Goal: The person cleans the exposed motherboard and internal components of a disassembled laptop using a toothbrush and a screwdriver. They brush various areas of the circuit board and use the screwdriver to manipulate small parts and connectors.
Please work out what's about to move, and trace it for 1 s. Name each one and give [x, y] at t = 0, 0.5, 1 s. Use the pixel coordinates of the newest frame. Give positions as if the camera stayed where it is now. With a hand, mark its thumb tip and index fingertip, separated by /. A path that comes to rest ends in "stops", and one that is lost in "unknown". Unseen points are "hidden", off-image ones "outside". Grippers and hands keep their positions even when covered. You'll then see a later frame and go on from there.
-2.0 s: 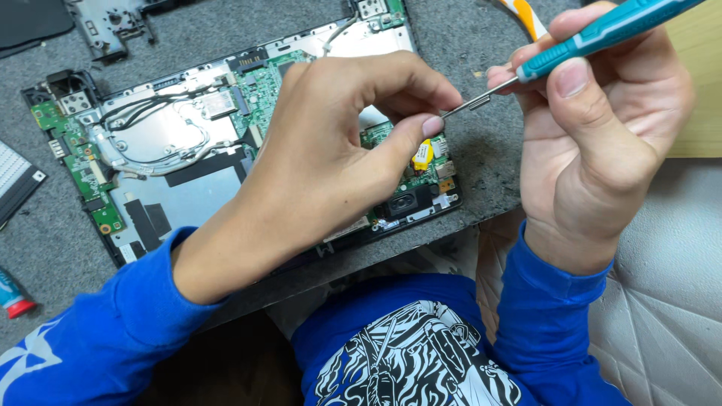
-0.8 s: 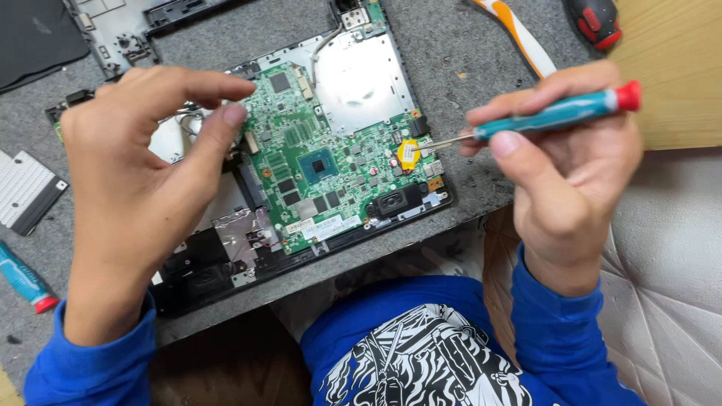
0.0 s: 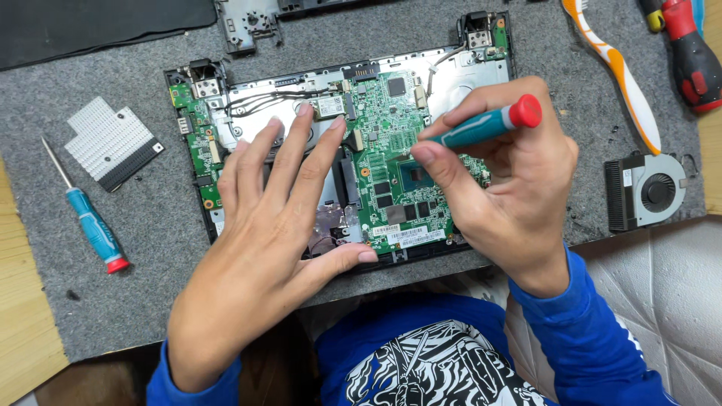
teal screwdriver with red cap and magnet on shaft: [472, 131] [534, 57] [518, 65]
left hand: [374, 253]/[342, 128] [359, 195]/[358, 109] [364, 200]/[352, 59]
right hand: [416, 137]/[454, 119] [470, 60]/[523, 40] [461, 77]/[506, 48]

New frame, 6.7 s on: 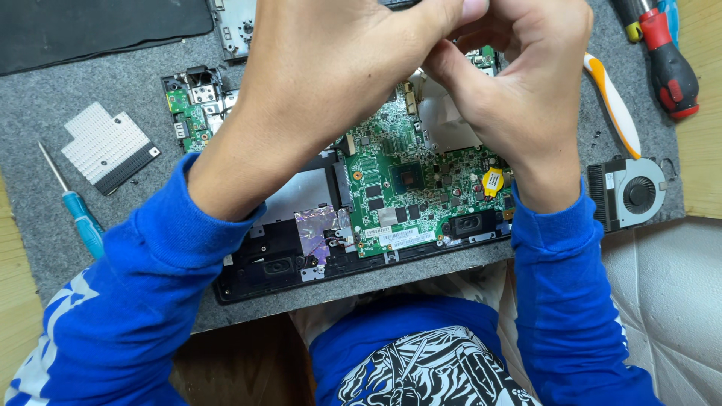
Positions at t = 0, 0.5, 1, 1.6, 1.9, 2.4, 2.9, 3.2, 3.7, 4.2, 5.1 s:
teal screwdriver with red cap and magnet on shaft: hidden [493, 7] [633, 55] outside outside [673, 226] [658, 228] [589, 206] [583, 195] [561, 193] [547, 197]
green laptop motherboard: [406, 169] [406, 169] [406, 169] [406, 169] [406, 169] [406, 169] [444, 184] [445, 184] [404, 167] [407, 167] [404, 173]
thin black antenna wires: hidden hidden [270, 103] [270, 103] [270, 103] [270, 103] [270, 103] [270, 103] [286, 102] [303, 102] hidden
right hand: [428, 33]/[438, 31] outside outside outside outside [651, 233]/[645, 215] [647, 236]/[629, 223] [540, 204]/[552, 190] [518, 198]/[560, 202] [504, 195]/[532, 197] [501, 196]/[509, 176]

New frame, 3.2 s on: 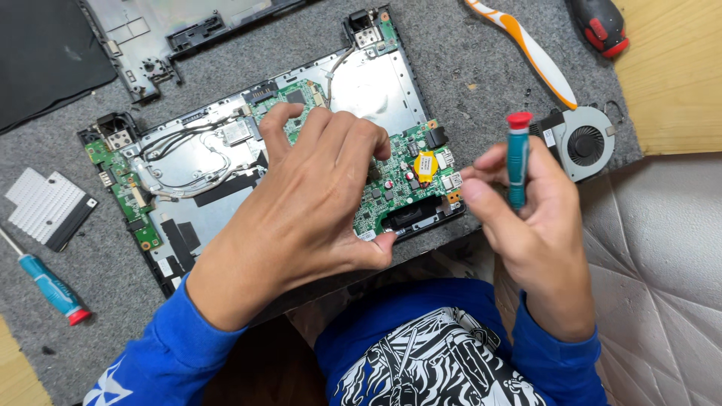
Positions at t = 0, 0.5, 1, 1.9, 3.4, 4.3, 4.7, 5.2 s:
teal screwdriver with red cap and magnet on shaft: [517, 175] [499, 167] [480, 169] [473, 173] [485, 176] [198, 87] [191, 96] [192, 95]
green laptop motherboard: [381, 178] [340, 169] [343, 168] [342, 174] [335, 173] [207, 241] stops
thin black antenna wires: [180, 136] [196, 134] [212, 131] hidden [185, 142] [167, 150] [158, 152] [137, 142]
left hand: [393, 240]/[373, 165] [277, 232]/[194, 112] [224, 145]/[211, 128] [176, 147]/[204, 142] [194, 158]/[192, 138] [181, 151]/[179, 148] [174, 150]/[178, 141] [140, 146]/[153, 138]
right hand: [468, 182]/[481, 165] [441, 181]/[480, 178] [430, 180]/[456, 178] [430, 181]/[437, 158] [438, 180]/[443, 159] [160, 108]/[171, 92] [157, 111]/[166, 102] [156, 110]/[167, 102]

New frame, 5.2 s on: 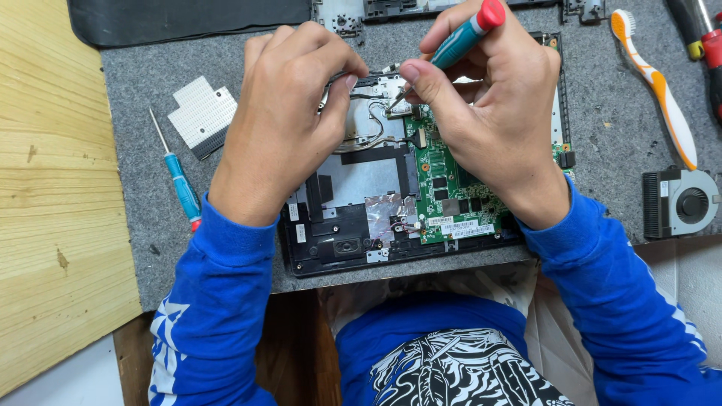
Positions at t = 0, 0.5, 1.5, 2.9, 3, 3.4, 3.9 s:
teal screwdriver with red cap and magnet on shaft: [451, 51] [412, 61] [413, 53] [409, 39] [403, 46] [401, 53] [400, 39]
thin black antenna wires: [347, 79] [348, 96] stops
left hand: [346, 84]/[363, 80] [419, 75]/[434, 13] [436, 56]/[428, 25] [405, 45]/outside [412, 51]/[419, 11] [416, 57]/outside [395, 33]/outside
right hand: [403, 55]/[429, 50] [413, 85]/[395, 87] [404, 65]/[407, 57] [394, 73]/[412, 70] [396, 76]/[395, 70] [399, 74]/[372, 72] [396, 64]/[387, 50]

